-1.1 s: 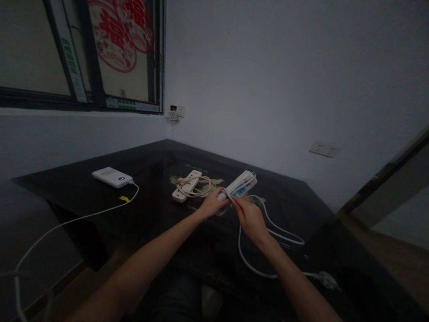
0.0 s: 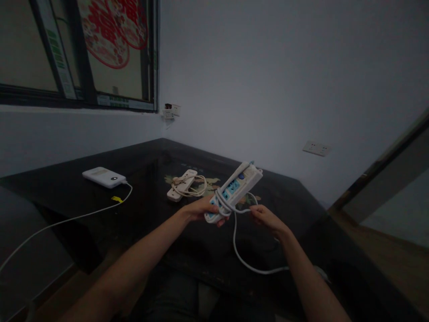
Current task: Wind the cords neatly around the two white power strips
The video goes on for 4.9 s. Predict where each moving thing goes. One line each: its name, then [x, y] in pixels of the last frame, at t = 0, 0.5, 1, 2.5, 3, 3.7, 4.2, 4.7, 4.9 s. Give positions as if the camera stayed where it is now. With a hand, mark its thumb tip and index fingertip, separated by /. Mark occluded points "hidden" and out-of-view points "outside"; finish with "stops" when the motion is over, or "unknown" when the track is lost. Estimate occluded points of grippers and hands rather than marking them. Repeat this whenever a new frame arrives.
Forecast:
white power strip with blue sockets and cord: [233, 191] [252, 235] [234, 200] [244, 197] [241, 199] [238, 189] [239, 188] [249, 219] [247, 222]
left hand: [221, 212]/[230, 212] [229, 247]/[235, 231] [224, 212]/[225, 201] [233, 200]/[230, 204] [228, 194]/[226, 202] [224, 185]/[227, 194] [224, 185]/[227, 194] [232, 202]/[224, 210] [232, 205]/[225, 210]
right hand: [249, 209]/[256, 218] [238, 197]/[247, 203] [234, 189]/[236, 192] [243, 202]/[240, 208] [239, 205]/[235, 208] [247, 213]/[247, 227] [243, 215]/[248, 226] unknown

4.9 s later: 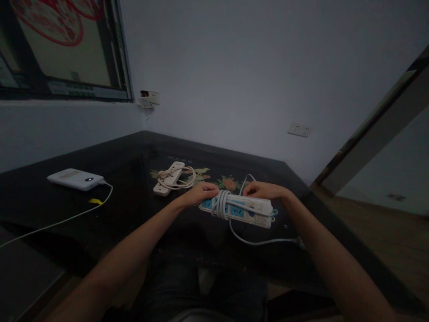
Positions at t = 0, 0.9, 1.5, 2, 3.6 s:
white power strip with blue sockets and cord: [237, 207] [226, 187] [217, 169] [213, 160] [231, 192]
left hand: [220, 193]/[214, 199] [218, 188]/[216, 185] [208, 175]/[206, 171] [197, 163]/[199, 167] [213, 179]/[210, 189]
right hand: [245, 202]/[246, 206] [230, 181]/[226, 183] [223, 191]/[224, 195] [243, 183]/[237, 193] [234, 207]/[240, 213]

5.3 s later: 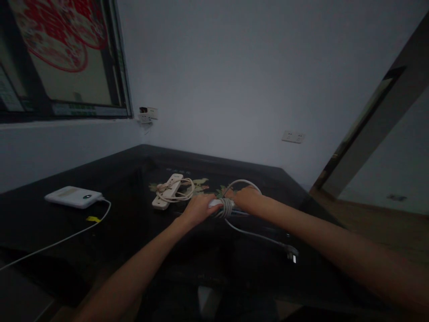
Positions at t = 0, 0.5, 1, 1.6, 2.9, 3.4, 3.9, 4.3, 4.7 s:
white power strip with blue sockets and cord: [229, 207] [224, 193] [222, 193] [220, 180] [214, 144] [230, 79] [229, 168] [231, 210] [224, 199]
left hand: [221, 204]/[215, 205] [212, 192]/[210, 189] [215, 197]/[214, 190] [207, 185]/[207, 182] [188, 153]/[203, 159] [202, 107]/[221, 111] [212, 161]/[219, 172] [217, 194]/[213, 199] [218, 193]/[213, 193]
right hand: [240, 203]/[234, 204] [243, 191]/[245, 194] [224, 183]/[219, 191] [225, 207]/[218, 210] [245, 164]/[249, 172] [275, 75]/[270, 103] [248, 168]/[249, 174] [241, 191]/[245, 193] [228, 182]/[231, 186]

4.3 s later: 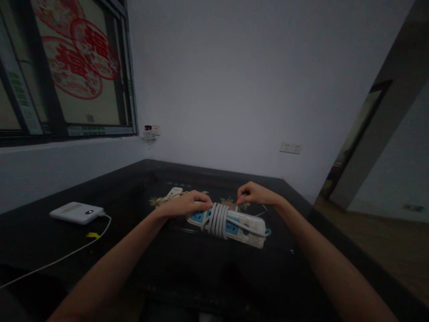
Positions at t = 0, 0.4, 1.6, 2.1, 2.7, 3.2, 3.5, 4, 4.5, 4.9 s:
white power strip with blue sockets and cord: [227, 224] [221, 213] [213, 199] [212, 200] [212, 194] [215, 196] [218, 200] [217, 198] [211, 194] [214, 202]
left hand: [213, 207]/[209, 213] [215, 207]/[210, 206] [204, 200]/[204, 202] [203, 199]/[203, 202] [200, 194]/[203, 203] [202, 195]/[205, 201] [205, 197]/[210, 203] [204, 199]/[209, 202] [198, 195]/[201, 203] [205, 202]/[205, 205]
right hand: [236, 204]/[241, 205] [224, 195]/[228, 199] [217, 224]/[219, 231] [220, 221]/[220, 226] [228, 214]/[226, 220] [231, 211]/[229, 213] [231, 212]/[229, 214] [230, 213]/[225, 202] [226, 215]/[224, 217] [214, 222]/[212, 224]

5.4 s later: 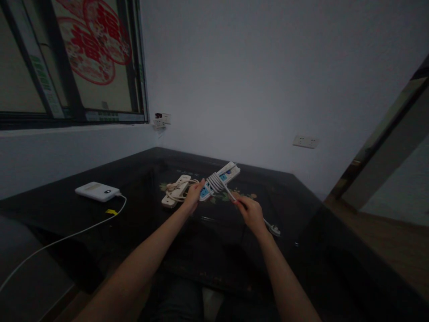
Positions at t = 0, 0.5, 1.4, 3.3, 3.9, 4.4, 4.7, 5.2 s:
white power strip with blue sockets and cord: [220, 181] [226, 187] [228, 223] [230, 194] [230, 193] [225, 186] [222, 181] [228, 186]
left hand: [205, 180]/[207, 189] [211, 183]/[213, 189] [219, 210]/[218, 211] [219, 202]/[219, 193] [220, 202]/[220, 193] [216, 192]/[214, 191] [213, 186]/[213, 187] [217, 191]/[218, 193]
right hand: [235, 201]/[233, 201] [237, 205]/[244, 216] [240, 216]/[239, 218] [232, 204]/[227, 206] [236, 201]/[231, 202] [243, 197]/[241, 210] [240, 199]/[238, 208] [246, 199]/[245, 202]

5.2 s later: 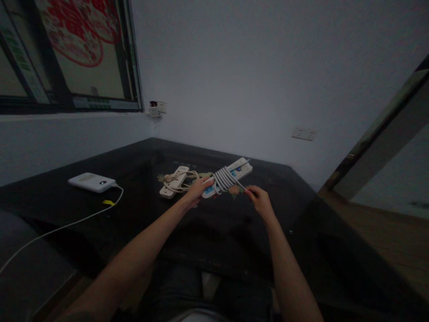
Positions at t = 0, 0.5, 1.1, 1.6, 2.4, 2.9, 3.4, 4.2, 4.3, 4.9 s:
white power strip with blue sockets and cord: [227, 177] [232, 195] [233, 215] [230, 202] [227, 191] stops
left hand: [216, 182]/[217, 184] [218, 196]/[225, 194] [221, 211]/[219, 208] [222, 203]/[220, 201] [220, 193]/[217, 193] stops
right hand: [245, 189]/[243, 193] [243, 199]/[243, 194] [240, 202]/[240, 198] [243, 200]/[237, 192] [237, 193]/[239, 187] [241, 190]/[240, 188] stops

